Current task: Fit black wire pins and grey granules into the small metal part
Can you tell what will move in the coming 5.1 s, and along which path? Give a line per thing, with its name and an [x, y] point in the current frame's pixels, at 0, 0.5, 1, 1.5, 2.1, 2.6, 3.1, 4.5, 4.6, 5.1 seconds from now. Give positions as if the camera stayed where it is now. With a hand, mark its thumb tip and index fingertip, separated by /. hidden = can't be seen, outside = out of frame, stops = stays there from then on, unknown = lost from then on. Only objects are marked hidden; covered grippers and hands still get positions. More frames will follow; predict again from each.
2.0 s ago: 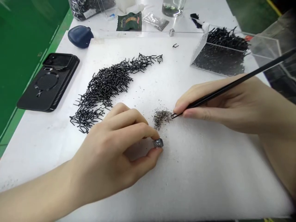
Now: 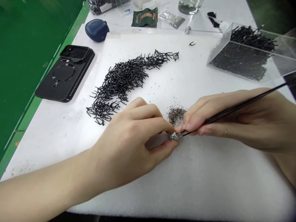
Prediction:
black tweezers: [238, 107] [241, 102] [241, 103] [237, 105] [243, 110] [245, 110] [243, 116] [240, 102] [243, 97] [241, 100]
right hand: [194, 136]/[187, 132] [196, 134]/[190, 132] [197, 136]/[189, 132] [195, 135]/[189, 133] [197, 141]/[188, 139] [194, 142]/[184, 137] [198, 145]/[188, 138] [197, 134]/[188, 132] stops

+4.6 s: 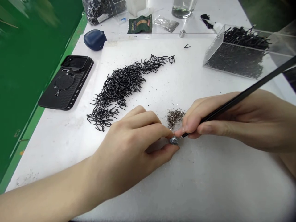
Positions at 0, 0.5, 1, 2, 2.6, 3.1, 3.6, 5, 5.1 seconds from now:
black tweezers: [238, 99] [236, 102] [235, 104] [236, 103] [240, 100] [240, 99] [240, 97] [236, 104] [236, 105]

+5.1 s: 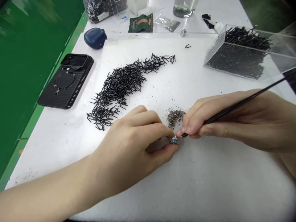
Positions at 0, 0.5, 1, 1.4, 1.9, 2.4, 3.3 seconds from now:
black tweezers: [238, 104] [238, 102] [247, 95] [251, 96] [250, 100] [249, 100] [242, 110]
right hand: [195, 135]/[189, 136] [196, 134]/[190, 137] [202, 126]/[195, 129] [202, 136]/[192, 134] [203, 136]/[192, 137] [203, 137]/[192, 134] [198, 142]/[187, 139]

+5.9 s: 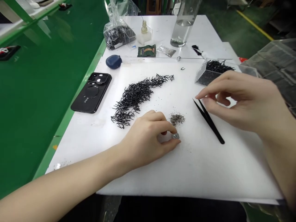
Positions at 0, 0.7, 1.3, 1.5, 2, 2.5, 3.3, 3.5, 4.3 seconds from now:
small metal part: [175, 136] [180, 145] [178, 141] [178, 140] [177, 140] [176, 137] [177, 137] [178, 136] [175, 120]
black wire pin: hidden hidden hidden hidden hidden hidden [151, 74] [160, 73] hidden
left hand: [176, 138]/[176, 136] [180, 150]/[180, 146] [178, 144]/[180, 142] [177, 143]/[179, 141] [177, 142]/[178, 140] [178, 143]/[179, 138] [178, 143]/[180, 140] [179, 143]/[181, 138] [180, 128]/[184, 115]
right hand: [204, 101]/[199, 101] [132, 111]/[132, 117] [144, 98]/[144, 101] [146, 96]/[147, 96] [146, 93]/[142, 87] [150, 87]/[157, 90] [151, 81]/[151, 78] [161, 82]/[161, 79] [189, 116]/[181, 108]

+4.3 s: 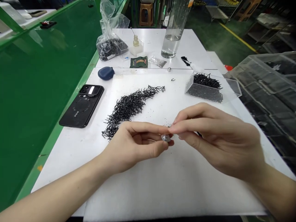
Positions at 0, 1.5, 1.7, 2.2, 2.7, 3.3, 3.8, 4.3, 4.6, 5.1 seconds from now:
small metal part: [166, 138] [166, 138] [167, 141] [166, 140] [165, 139] [164, 135] [167, 143] [169, 151] [170, 155] [170, 155]
black wire pin: hidden [172, 138] [177, 142] [174, 141] [173, 139] [176, 135] [185, 118] [185, 119] [185, 120] [188, 117]
left hand: [171, 146]/[174, 134] [171, 149]/[168, 132] [172, 154]/[168, 137] [171, 152]/[166, 137] [172, 148]/[167, 135] [172, 142]/[167, 129] [180, 166]/[182, 165] [173, 154]/[186, 141] [172, 163]/[191, 125] [162, 151]/[191, 122]
right hand: [179, 134]/[168, 132] [179, 139]/[176, 139] [178, 142]/[178, 142] [178, 141]/[179, 146] [178, 139]/[177, 145] [177, 137]/[181, 132] [180, 121]/[191, 111] [181, 121]/[190, 111] [181, 122]/[189, 110] [183, 121]/[193, 114]

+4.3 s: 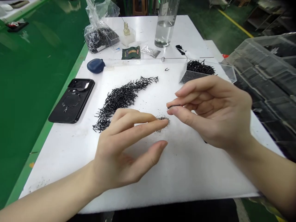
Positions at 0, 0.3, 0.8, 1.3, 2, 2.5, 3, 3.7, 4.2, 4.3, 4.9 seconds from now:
black tweezers: [197, 121] [197, 121] [197, 121] [197, 121] [197, 121] [219, 106] [204, 100] [194, 104] [197, 101] [195, 101] [189, 116]
left hand: [163, 144]/[174, 129] [162, 153]/[177, 110] [152, 141]/[178, 108] [149, 131]/[158, 96] [156, 141]/[170, 139] [158, 141]/[166, 136] [156, 139]/[159, 139] [159, 140]/[161, 140] [158, 139]/[161, 139] [158, 139]/[161, 138] [161, 141]/[163, 139]
right hand: [171, 109]/[177, 97] [170, 110]/[176, 95] [172, 109]/[180, 99] [191, 75]/[199, 69] [203, 89]/[208, 86] [190, 93]/[179, 98] [176, 112]/[173, 113] [172, 119]/[173, 118] [173, 118]/[174, 116] [174, 117]/[175, 117] [172, 134]/[169, 133]

